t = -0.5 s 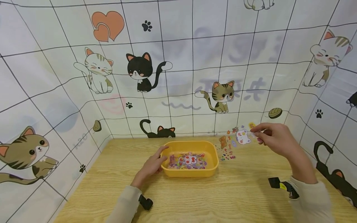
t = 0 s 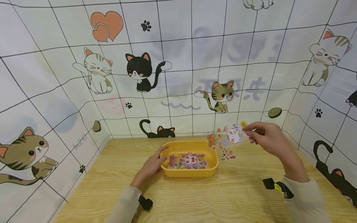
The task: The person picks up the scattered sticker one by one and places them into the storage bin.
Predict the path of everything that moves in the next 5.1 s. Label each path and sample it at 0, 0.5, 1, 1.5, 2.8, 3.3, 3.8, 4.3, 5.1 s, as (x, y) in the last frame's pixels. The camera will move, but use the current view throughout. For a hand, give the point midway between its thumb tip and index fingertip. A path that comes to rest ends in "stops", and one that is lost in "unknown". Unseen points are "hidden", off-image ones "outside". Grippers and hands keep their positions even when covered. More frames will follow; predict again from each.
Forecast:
clear sticker sheet with bear and white cartoon face: (228, 136) (218, 136) (209, 137) (208, 134) (187, 147) (181, 147) (183, 155) (185, 158) (186, 160)
right hand: (248, 132) (238, 132) (227, 135) (228, 133) (199, 139) (189, 137) (193, 144) (196, 146) (196, 149)

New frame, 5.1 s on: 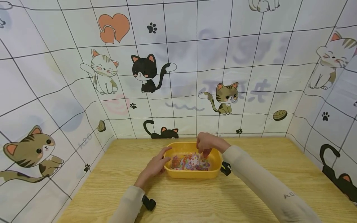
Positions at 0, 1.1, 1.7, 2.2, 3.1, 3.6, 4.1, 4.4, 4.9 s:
right hand: (199, 150) (201, 149) (202, 152) (203, 152) (204, 156) (204, 158) (205, 159) (205, 156) (211, 138)

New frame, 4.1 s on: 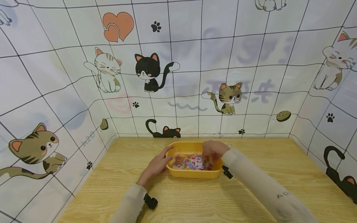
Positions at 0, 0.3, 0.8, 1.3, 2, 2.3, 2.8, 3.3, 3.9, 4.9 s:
right hand: (207, 159) (207, 156) (214, 138) (237, 138) (241, 148) (236, 152) (240, 159) (245, 160) (248, 159) (249, 158)

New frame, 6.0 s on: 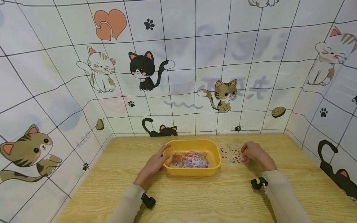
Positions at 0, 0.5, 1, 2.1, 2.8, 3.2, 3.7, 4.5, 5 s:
clear sheet of small colorful gem stickers: (233, 154) (233, 152) (235, 145) (235, 140) (235, 139) (235, 139) (234, 136) (235, 134) (233, 133)
right hand: (246, 153) (246, 148) (248, 143) (248, 136) (247, 135) (247, 135) (246, 133) (247, 131) (246, 130)

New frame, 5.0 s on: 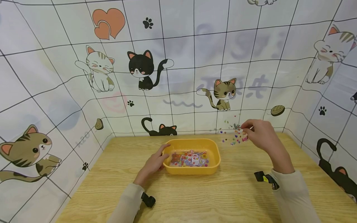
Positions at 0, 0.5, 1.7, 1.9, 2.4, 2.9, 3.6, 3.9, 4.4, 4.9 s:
clear sheet of small colorful gem stickers: (233, 132) (231, 133) (224, 133) (223, 134) (218, 135) (206, 141) (199, 145) (195, 149) (189, 154) (190, 156)
right hand: (245, 129) (244, 129) (237, 131) (235, 131) (230, 132) (217, 137) (207, 140) (202, 142) (196, 144) (198, 148)

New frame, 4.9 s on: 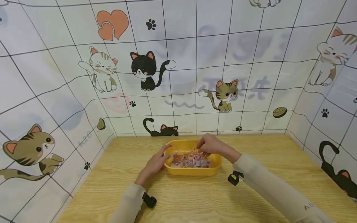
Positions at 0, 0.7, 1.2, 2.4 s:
right hand: (200, 149) (198, 152) (198, 155) (200, 157)

